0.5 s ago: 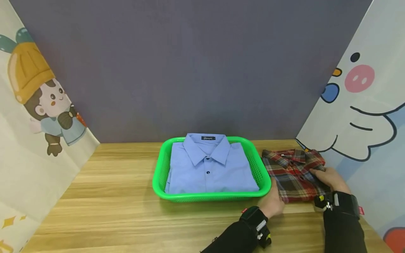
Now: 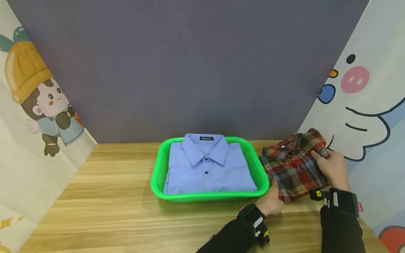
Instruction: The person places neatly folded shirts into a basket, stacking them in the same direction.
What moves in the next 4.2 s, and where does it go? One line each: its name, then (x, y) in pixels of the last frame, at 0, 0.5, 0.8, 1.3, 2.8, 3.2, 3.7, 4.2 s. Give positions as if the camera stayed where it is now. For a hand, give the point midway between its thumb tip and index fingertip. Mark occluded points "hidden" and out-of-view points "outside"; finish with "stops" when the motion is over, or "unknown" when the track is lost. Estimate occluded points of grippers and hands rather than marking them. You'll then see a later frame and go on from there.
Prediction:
folded red plaid shirt: (295, 167) (296, 155) (301, 148) (303, 140) (251, 143) (227, 148) (214, 153) (213, 159)
left hand: (281, 192) (294, 185) (298, 178) (291, 164) (226, 145) (201, 148) (186, 152) (184, 160)
right hand: (319, 156) (325, 144) (337, 135) (340, 134) (287, 129) (260, 137) (245, 147) (243, 154)

